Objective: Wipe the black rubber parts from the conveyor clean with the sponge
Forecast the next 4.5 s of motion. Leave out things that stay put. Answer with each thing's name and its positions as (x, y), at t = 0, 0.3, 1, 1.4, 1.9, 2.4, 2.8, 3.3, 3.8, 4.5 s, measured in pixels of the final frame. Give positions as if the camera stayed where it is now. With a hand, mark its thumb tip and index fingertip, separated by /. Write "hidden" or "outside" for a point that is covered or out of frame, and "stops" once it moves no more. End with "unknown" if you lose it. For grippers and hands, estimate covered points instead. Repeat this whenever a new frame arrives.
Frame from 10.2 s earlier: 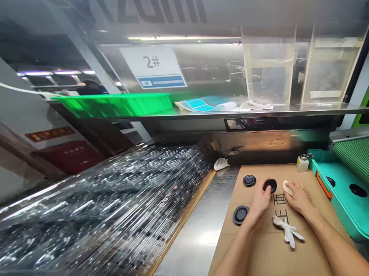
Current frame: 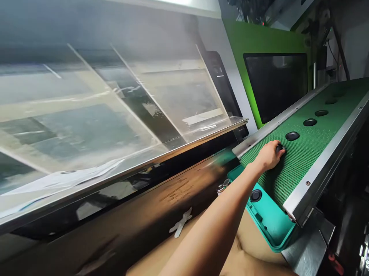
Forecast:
cream half-round sponge: hidden hidden outside (187, 258) (199, 261) outside (201, 257) hidden hidden outside
round black rubber part: (280, 150) (233, 197) (184, 271) (181, 274) (183, 275) (181, 273) (190, 271) outside (185, 274) (194, 266)
left hand: (285, 150)/(285, 145) (233, 189)/(235, 183) (168, 273)/(180, 263) (174, 271)/(183, 258) (170, 273)/(181, 262) (174, 271)/(185, 261) (180, 269)/(188, 256) (178, 270)/(192, 251) unknown

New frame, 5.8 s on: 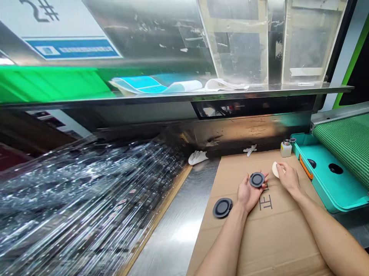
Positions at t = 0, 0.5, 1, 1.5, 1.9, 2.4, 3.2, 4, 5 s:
cream half-round sponge: (276, 169) (277, 166) (271, 170) (277, 170) (276, 171) (274, 177) stops
small white cloth: (250, 150) (250, 150) (250, 150) (250, 150) (250, 150) (250, 150) (250, 150) (248, 148) (286, 143)
round black rubber part: (257, 179) (255, 177) (260, 179) (258, 179) (255, 178) (253, 179) (274, 192) (265, 186) (258, 179)
left hand: (251, 173)/(260, 170) (250, 172)/(257, 169) (253, 174)/(259, 171) (255, 175)/(258, 169) (250, 174)/(256, 169) (246, 172)/(253, 170) (279, 185)/(285, 192) (259, 171)/(271, 179) (250, 170)/(263, 171)
right hand: (278, 165)/(278, 165) (277, 166)/(278, 161) (271, 171)/(272, 163) (280, 171)/(280, 167) (276, 171)/(278, 168) (276, 171)/(276, 174) (302, 255)/(295, 246) (247, 149)/(253, 148) (289, 140)/(289, 141)

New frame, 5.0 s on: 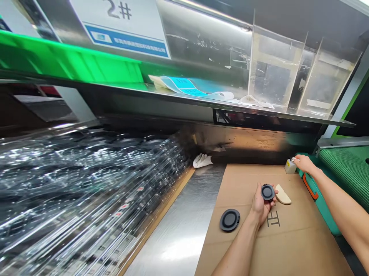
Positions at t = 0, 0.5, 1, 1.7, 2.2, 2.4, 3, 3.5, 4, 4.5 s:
small white cloth: (293, 160) (290, 156) (264, 198) (265, 197) (268, 195) (280, 188) (290, 183) (288, 186) (271, 198) (274, 193)
round black rubber part: (268, 192) (265, 190) (263, 192) (265, 193) (266, 194) (269, 194) (280, 198) (273, 194) (270, 193) (271, 198)
left hand: (261, 182)/(272, 185) (259, 182)/(269, 182) (260, 183)/(267, 184) (261, 185)/(267, 186) (261, 186)/(267, 187) (270, 188)/(268, 186) (287, 200)/(270, 182) (279, 192)/(264, 179) (267, 189)/(276, 188) (265, 189)/(274, 188)
right hand: (295, 158)/(294, 159) (291, 159)/(289, 157) (268, 200)/(263, 196) (269, 200)/(264, 196) (271, 200)/(267, 198) (283, 189)/(279, 185) (290, 181)/(286, 178) (285, 185)/(282, 183) (272, 198)/(271, 199) (272, 197)/(270, 197)

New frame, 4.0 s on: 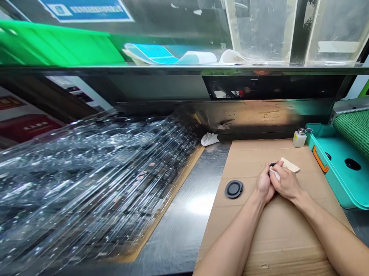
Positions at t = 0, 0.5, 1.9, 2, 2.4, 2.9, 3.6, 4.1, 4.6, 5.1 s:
cream half-round sponge: (290, 165) (290, 165) (290, 165) (290, 165) (290, 165) (290, 165) (290, 165) (287, 166) (273, 171) (282, 162)
small white cloth: (274, 172) (277, 167) (290, 159) (287, 160) (265, 172) (258, 183) (278, 197) stops
round black rubber part: (272, 166) (273, 171) (266, 177) (264, 179) (267, 183) (262, 179) (232, 190) (233, 185) (252, 175) (268, 164)
left hand: (269, 163)/(278, 162) (267, 163)/(276, 162) (257, 170)/(268, 165) (257, 172)/(266, 166) (261, 176)/(269, 169) (262, 174)/(269, 171) (237, 185)/(235, 183) (233, 187)/(226, 182) (257, 178)/(253, 170) (269, 163)/(271, 161)
right hand: (274, 171)/(274, 173) (274, 171)/(272, 171) (294, 159)/(292, 161) (290, 162)/(287, 163) (270, 178)/(269, 177) (268, 187)/(268, 191) (272, 188)/(275, 191) (286, 167)/(287, 165) (272, 176)/(271, 164) (279, 168)/(281, 156)

